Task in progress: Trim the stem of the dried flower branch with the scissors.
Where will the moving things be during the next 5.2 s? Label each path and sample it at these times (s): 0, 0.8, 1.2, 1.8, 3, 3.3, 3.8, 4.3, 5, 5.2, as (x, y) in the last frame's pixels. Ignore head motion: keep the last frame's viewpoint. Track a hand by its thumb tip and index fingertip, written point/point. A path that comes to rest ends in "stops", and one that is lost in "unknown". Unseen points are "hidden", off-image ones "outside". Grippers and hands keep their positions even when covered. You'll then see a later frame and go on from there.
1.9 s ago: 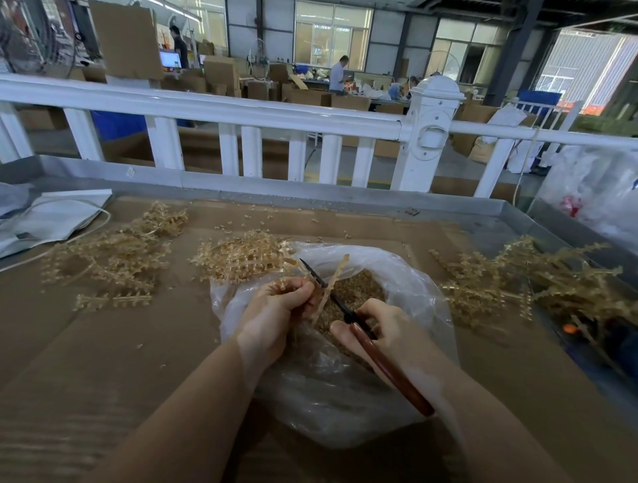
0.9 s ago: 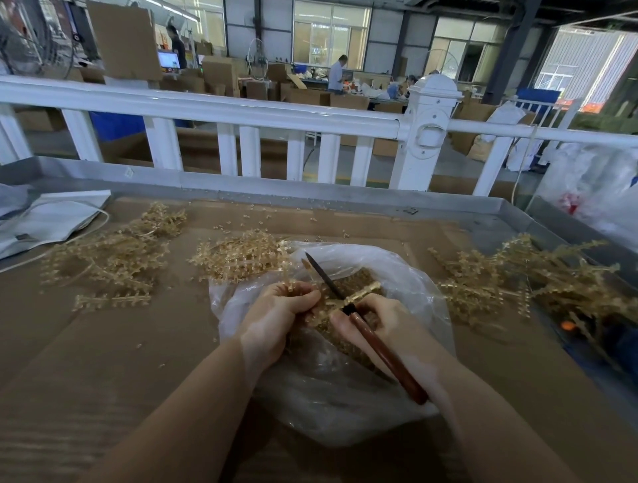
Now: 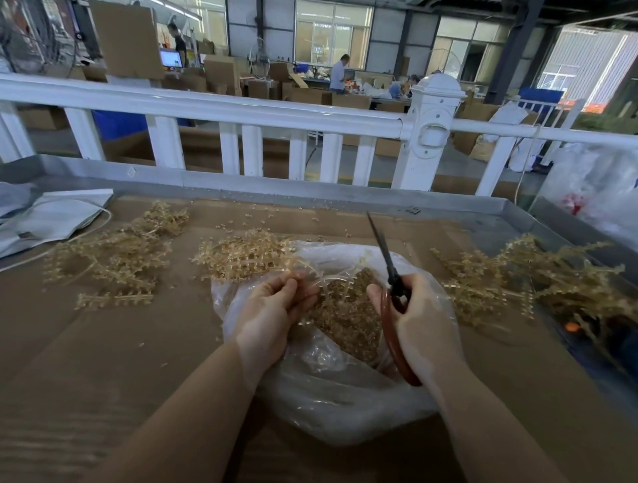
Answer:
red-handled scissors: (397, 293) (363, 306) (363, 306) (376, 299) (368, 325) (369, 322) (368, 329) (358, 330) stops
golden dried flower branch: (327, 283) (330, 281) (331, 281) (326, 281) (317, 278) (326, 274) (311, 262) (311, 259) (310, 260) (314, 264)
left hand: (296, 281)/(307, 276) (312, 288)/(320, 284) (311, 292)/(314, 282) (309, 308)/(315, 267) (302, 309)/(304, 279) (314, 307)/(306, 285) (309, 277)/(304, 267) (311, 284)/(309, 266) (310, 281)/(310, 272) (311, 277)/(309, 273)
right hand: (371, 280)/(388, 283) (349, 314)/(361, 290) (349, 314)/(361, 291) (357, 300)/(365, 286) (341, 324)/(359, 325) (340, 323)/(359, 324) (341, 327)/(360, 329) (328, 326)/(347, 317) (323, 335)/(351, 328) (326, 336)/(350, 326)

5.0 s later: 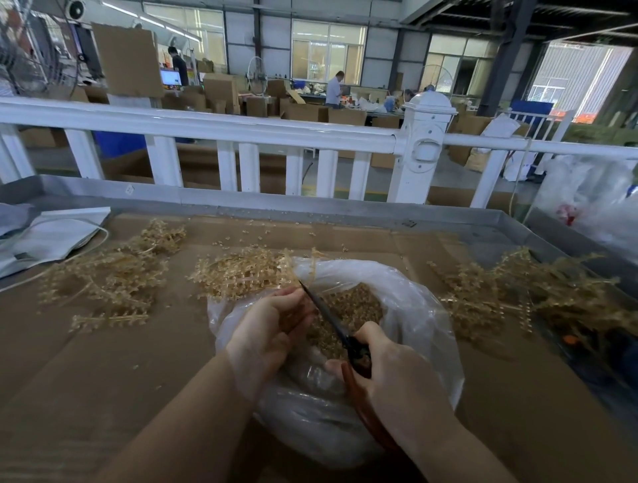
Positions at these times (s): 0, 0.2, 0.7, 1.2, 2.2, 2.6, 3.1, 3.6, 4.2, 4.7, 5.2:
red-handled scissors: (356, 353) (356, 353) (353, 348) (351, 344) (363, 333) (357, 339) (359, 342) (356, 349) stops
golden dried flower branch: (307, 277) (311, 281) (312, 279) (311, 280) (323, 282) (320, 281) (317, 282) (310, 281) (311, 282) (311, 282) (318, 297)
left hand: (307, 298)/(307, 289) (308, 295)/(306, 290) (316, 309)/(316, 302) (318, 308)/(319, 301) (315, 308)/(314, 294) (312, 307)/(312, 294) (314, 303)/(315, 298) (306, 298)/(313, 298) (310, 298)/(314, 298) (312, 301)/(315, 299) (314, 298)/(314, 292)
right hand: (321, 355)/(349, 347) (323, 356)/(347, 345) (320, 351)/(349, 341) (318, 347)/(347, 339) (336, 332)/(356, 328) (325, 344)/(349, 332) (328, 349)/(346, 332) (328, 353)/(344, 334) (324, 349)/(346, 332) (322, 346)/(350, 346) (325, 349)/(347, 344)

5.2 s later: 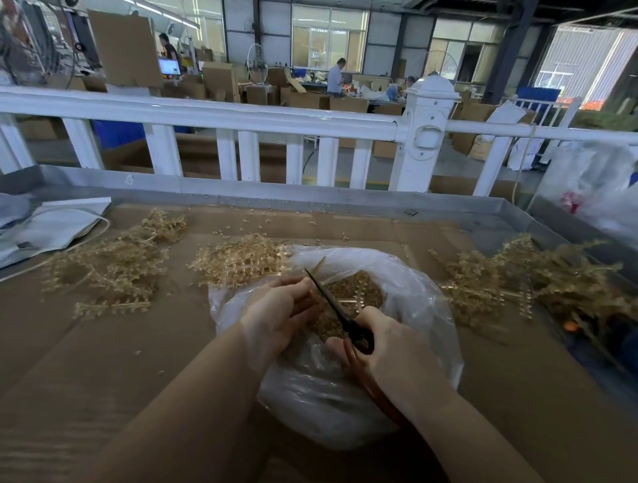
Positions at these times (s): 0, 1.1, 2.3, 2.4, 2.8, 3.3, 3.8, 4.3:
red-handled scissors: (353, 334) (355, 334) (349, 334) (350, 334) (358, 323) (365, 307) (366, 304) (367, 310)
golden dried flower branch: (317, 284) (306, 274) (309, 272) (310, 272) (319, 282) (333, 284) (331, 287) (320, 284)
left hand: (313, 285)/(314, 279) (290, 274)/(287, 264) (298, 282)/(291, 272) (300, 283)/(294, 275) (309, 289)/(305, 275) (316, 298)/(314, 275) (322, 302)/(320, 285) (296, 283)/(300, 278)
right hand: (324, 335)/(345, 330) (321, 341)/(349, 332) (315, 332)/(349, 325) (316, 332)/(350, 326) (327, 324)/(351, 325) (340, 311)/(353, 298) (347, 314)/(354, 297) (332, 316)/(354, 310)

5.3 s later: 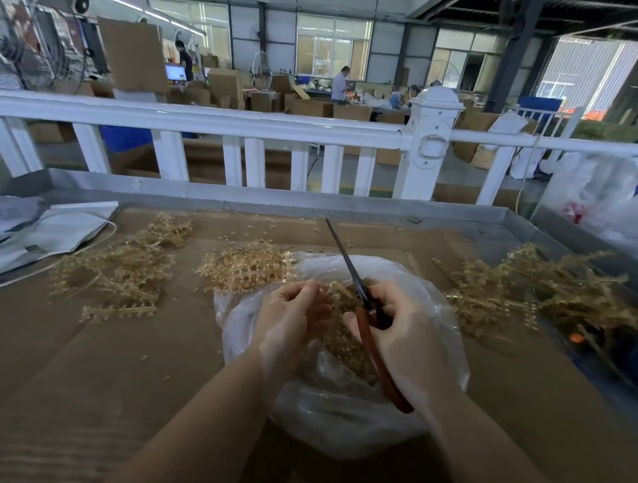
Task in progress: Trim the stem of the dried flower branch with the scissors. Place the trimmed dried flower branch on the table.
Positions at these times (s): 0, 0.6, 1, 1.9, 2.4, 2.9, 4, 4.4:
red-handled scissors: (367, 307) (360, 322) (362, 325) (357, 334) (365, 325) (394, 300) (472, 273) (383, 290)
golden dried flower branch: (334, 296) (326, 302) (327, 300) (325, 300) (330, 304) (335, 289) (439, 291) hidden
left hand: (319, 280)/(328, 286) (303, 303)/(325, 284) (311, 290)/(315, 286) (316, 293)/(318, 289) (307, 287)/(310, 283) (286, 274)/(291, 267) (350, 303)/(359, 293) (345, 276)/(364, 284)
right hand: (343, 311)/(352, 296) (334, 321)/(348, 314) (329, 331)/(349, 320) (323, 337)/(346, 330) (333, 327)/(357, 327) (369, 306)/(380, 294) (450, 274)/(468, 269) (375, 294)/(372, 271)

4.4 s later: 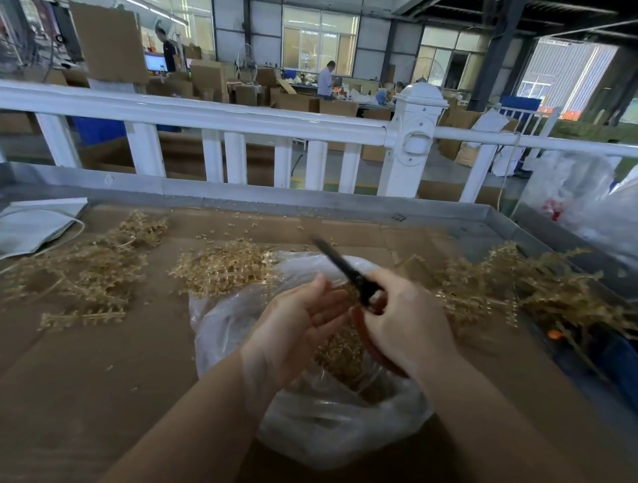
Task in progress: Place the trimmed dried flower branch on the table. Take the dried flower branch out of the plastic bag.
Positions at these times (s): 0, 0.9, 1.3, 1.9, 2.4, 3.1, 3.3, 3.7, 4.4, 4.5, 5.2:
red-handled scissors: (366, 293) (328, 334) (328, 335) (323, 314) (341, 303) stops
golden dried flower branch: hidden hidden hidden hidden (242, 265) (206, 211) (217, 243) (299, 291) (311, 274) (306, 272) (303, 286)
left hand: (326, 279)/(346, 286) (304, 310)/(313, 305) (305, 311)/(312, 305) (305, 282)/(315, 285) (239, 275)/(245, 245) (168, 208)/(187, 213) (200, 227)/(224, 223) (290, 269)/(269, 264) (313, 286)/(311, 284) (310, 293)/(306, 286) (303, 287)/(308, 288)
right hand: (357, 297)/(354, 273) (466, 262)/(459, 250) (433, 295)/(427, 269) (315, 327)/(319, 280) (330, 315)/(340, 281) stops

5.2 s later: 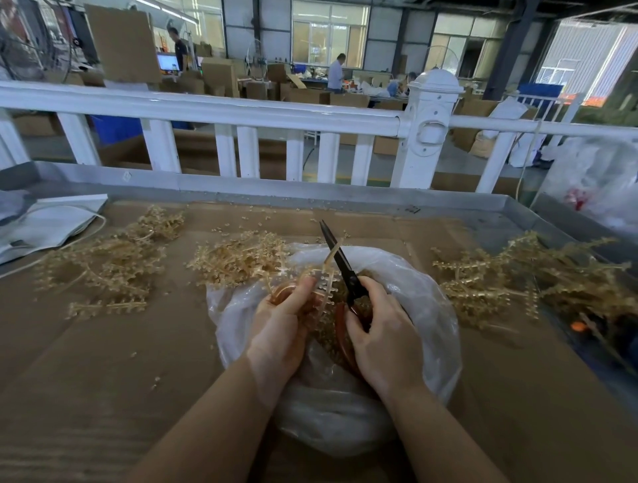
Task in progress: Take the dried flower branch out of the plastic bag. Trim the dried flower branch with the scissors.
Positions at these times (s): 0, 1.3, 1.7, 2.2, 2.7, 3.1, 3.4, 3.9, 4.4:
red-handled scissors: (355, 294) (347, 316) (344, 316) (339, 316) (344, 319) (348, 322) stops
golden dried flower branch: (317, 277) (274, 250) (269, 251) (268, 252) (274, 252) (283, 256) (287, 257) (295, 256) (295, 260)
left hand: (317, 277)/(322, 278) (293, 254)/(294, 255) (291, 257)/(292, 260) (289, 256)/(291, 260) (295, 261)/(295, 262) (302, 267)/(300, 268) (305, 269)/(302, 267) (309, 271)/(305, 262) (312, 277)/(308, 268)
right hand: (345, 308)/(357, 273) (320, 322)/(339, 318) (314, 323)/(337, 318) (311, 324)/(334, 322) (314, 321)/(341, 327) (316, 325)/(348, 334) (318, 327)/(348, 333) (325, 322)/(352, 329) (322, 322)/(347, 328)

